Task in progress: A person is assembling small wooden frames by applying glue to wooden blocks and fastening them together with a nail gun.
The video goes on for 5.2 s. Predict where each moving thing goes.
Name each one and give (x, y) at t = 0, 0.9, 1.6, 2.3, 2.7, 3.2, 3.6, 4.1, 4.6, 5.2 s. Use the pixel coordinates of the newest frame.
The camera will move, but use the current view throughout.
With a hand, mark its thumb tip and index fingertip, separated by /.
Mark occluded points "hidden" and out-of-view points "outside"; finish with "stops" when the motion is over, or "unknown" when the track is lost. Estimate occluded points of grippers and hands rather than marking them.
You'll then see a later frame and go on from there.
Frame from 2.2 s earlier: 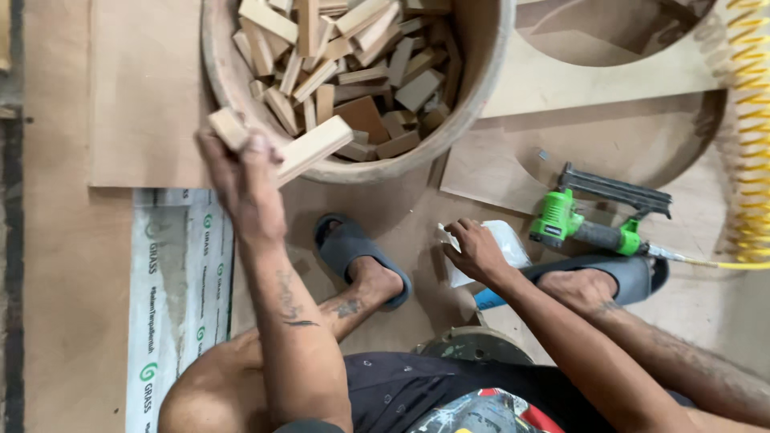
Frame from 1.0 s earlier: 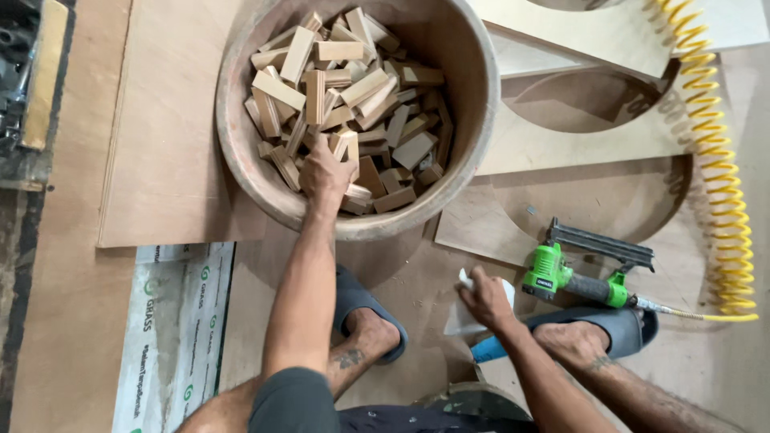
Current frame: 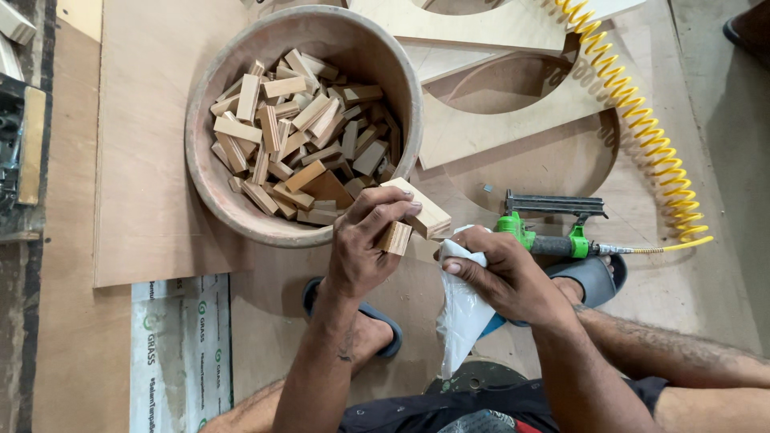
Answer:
joined wooden frame piece: (396, 238) (414, 266) (415, 265) (415, 265) (434, 270) (439, 276) (435, 276) (416, 255) stops
white plastic glue bag: (462, 301) (487, 296) (495, 301) (512, 297) (512, 318) (504, 319) (510, 310) (455, 299) (435, 292) (435, 292)
small plywood block: (417, 207) (436, 224) (435, 227) (440, 230) (462, 243) (454, 235) (448, 234) (434, 215) (453, 208) (476, 218)
left hand: (414, 220)/(419, 211) (428, 237)/(419, 208) (427, 220)/(408, 189) (439, 249)/(423, 205) (448, 261)/(461, 229) (454, 261)/(468, 244) (448, 260)/(462, 246) (434, 236)/(424, 200) (437, 213)/(420, 183) (407, 207)/(417, 190)
right hand: (446, 261)/(450, 268) (446, 257)/(452, 248) (444, 272)/(445, 246) (497, 270)/(492, 241) (481, 286)/(492, 278) (459, 289)/(482, 285) (468, 275)/(481, 276) (435, 274)/(436, 249) (455, 235)/(446, 203) (488, 234)/(466, 202)

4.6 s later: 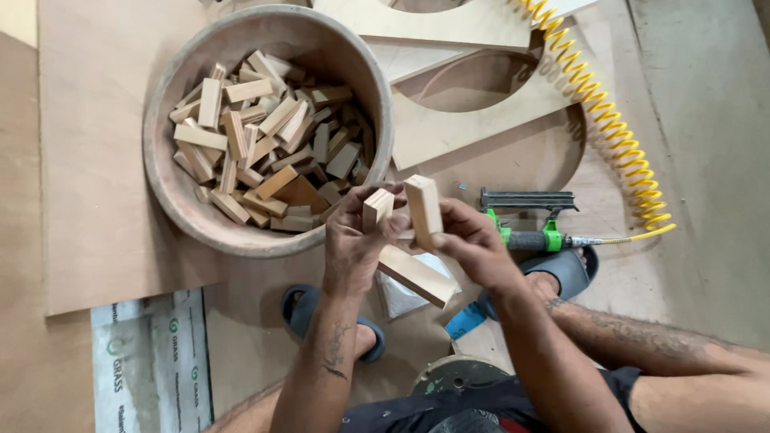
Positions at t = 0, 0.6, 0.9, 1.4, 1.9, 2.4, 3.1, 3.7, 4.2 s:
joined wooden frame piece: (395, 256) (391, 257) (400, 254) (398, 249) (391, 243) (389, 244) (393, 244) (433, 224) (436, 226)
small plywood block: (423, 212) (447, 221) (445, 223) (435, 234) (433, 240) (432, 243) (435, 242) (439, 226) (440, 228)
left hand: (407, 218)/(389, 187) (376, 213)/(386, 195) (400, 236)/(398, 205) (409, 253)/(396, 217) (410, 262)/(395, 224) (413, 264)/(397, 229) (416, 259)/(400, 228) (446, 228)/(439, 210) (446, 235)/(441, 216)
right hand: (427, 239)/(416, 207) (458, 236)/(436, 205) (453, 240)/(436, 212) (447, 253)/(431, 224) (442, 259)/(429, 234) (442, 259)/(430, 237) (443, 257)/(431, 236) (447, 231)/(440, 212) (444, 235)/(436, 217)

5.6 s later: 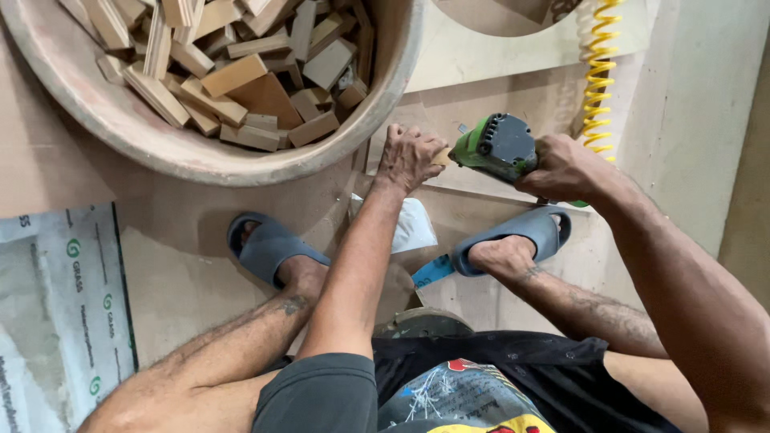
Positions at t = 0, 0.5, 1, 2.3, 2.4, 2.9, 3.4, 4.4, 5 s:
joined wooden frame piece: (436, 160) (449, 158) (447, 158) (409, 160) (395, 147) (316, 188) (318, 199) (350, 215) (341, 211)
white plastic glue bag: (407, 225) (407, 225) (407, 225) (407, 225) (407, 225) (393, 236) (450, 222) (486, 274) (491, 270)
green pneumatic nail gun: (511, 152) (498, 143) (505, 144) (528, 179) stops
small plywood block: (443, 156) (454, 155) (451, 155) (441, 126) (428, 101) (317, 124) (319, 139) (374, 162) (359, 160)
left hand: (444, 165)/(440, 150) (444, 167)/(446, 148) (443, 163)/(445, 148) (431, 130)/(418, 113) (400, 109)/(395, 85) (255, 158)/(247, 122) (255, 159)/(264, 118) (322, 163)/(344, 125) (299, 162)/(319, 120)
right hand: (522, 188)/(525, 187) (518, 175)/(526, 178) (525, 177)/(528, 174) (489, 203)/(486, 174) (436, 214)/(434, 188) (371, 233)/(381, 217) (427, 203)/(440, 183) (458, 243)/(456, 215) (467, 252)/(466, 229)

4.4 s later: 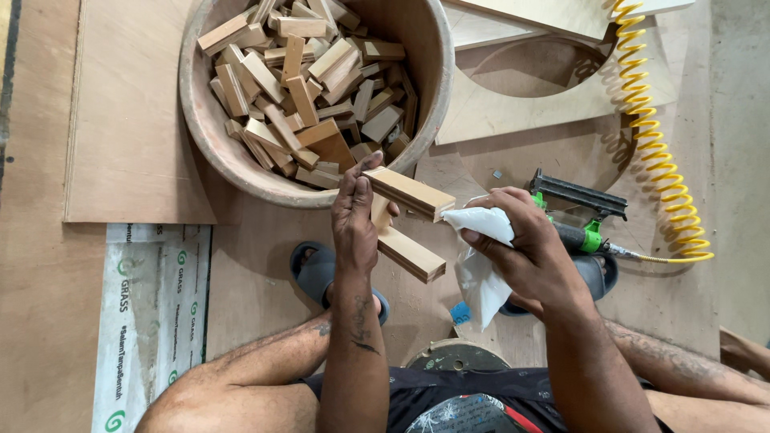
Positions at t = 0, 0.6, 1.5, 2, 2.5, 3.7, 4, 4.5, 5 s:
joined wooden frame piece: (389, 237) (382, 233) (372, 228) (325, 215) (404, 204) (462, 198) stops
white plastic glue bag: (485, 259) (492, 260) (473, 277) (458, 242) (458, 267) stops
small plywood block: (409, 192) (397, 190) (373, 182) (299, 174) (383, 168) (445, 189) stops
small plywood block: hidden hidden hidden hidden hidden (282, 116) (389, 164) (331, 206) (377, 204)
left hand: (362, 177)/(380, 153) (347, 177)/(363, 150) (328, 176)/(341, 150) (273, 185)/(280, 159) (352, 179)/(358, 164) (271, 109)/(269, 123) (377, 154)/(375, 173) (328, 207)/(327, 197) (370, 205)/(348, 187)
right hand: (463, 235)/(462, 215) (472, 244)/(470, 226) (444, 265)/(444, 255) (441, 244)/(442, 233) (399, 237)/(410, 192) (498, 203)/(505, 182) (427, 186)/(432, 154) (383, 225)/(384, 232) (420, 196)/(415, 207)

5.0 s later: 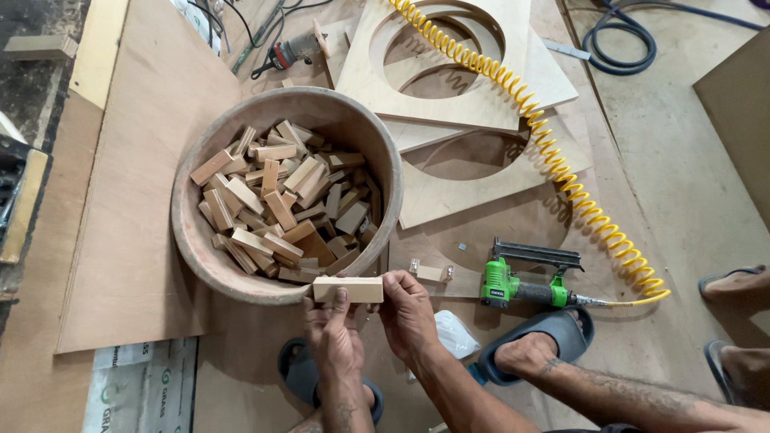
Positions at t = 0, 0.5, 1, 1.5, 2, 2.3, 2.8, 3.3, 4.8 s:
small plywood block: (349, 290) (351, 287) (341, 285) (330, 285) (331, 288) (336, 288) (329, 288) (325, 288) (407, 287)
left hand: (342, 292)/(322, 278) (345, 288)/(322, 279) (340, 288)/(310, 286) (326, 292)/(297, 291) (316, 292)/(301, 274) (318, 290)/(301, 265) (314, 295)/(290, 269) (313, 298)/(287, 273) (414, 299)/(411, 270)
right hand: (385, 277)/(383, 287) (386, 270)/(380, 274) (381, 276)/(377, 279) (367, 286)/(369, 286) (357, 298)/(355, 279) (377, 281)/(371, 290) (370, 297)/(364, 300) (367, 293)/(365, 296) (439, 275)/(438, 266)

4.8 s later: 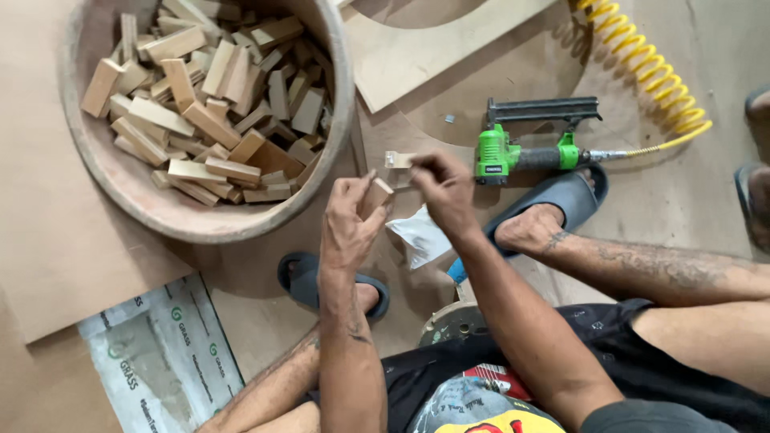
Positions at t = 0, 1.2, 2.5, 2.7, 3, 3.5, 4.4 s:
joined wooden frame piece: (405, 160) (418, 171) stops
small plywood block: (374, 196) (415, 167) (416, 169) (416, 169) (419, 167) stops
left hand: (384, 209)/(375, 175) (416, 181)/(413, 158) stops
right hand: (413, 171)/(409, 161) (425, 175)/(413, 155) (428, 176)/(422, 155) (425, 181)/(422, 161) (425, 177)/(423, 163) (426, 175)/(424, 161) (467, 172)/(462, 154)

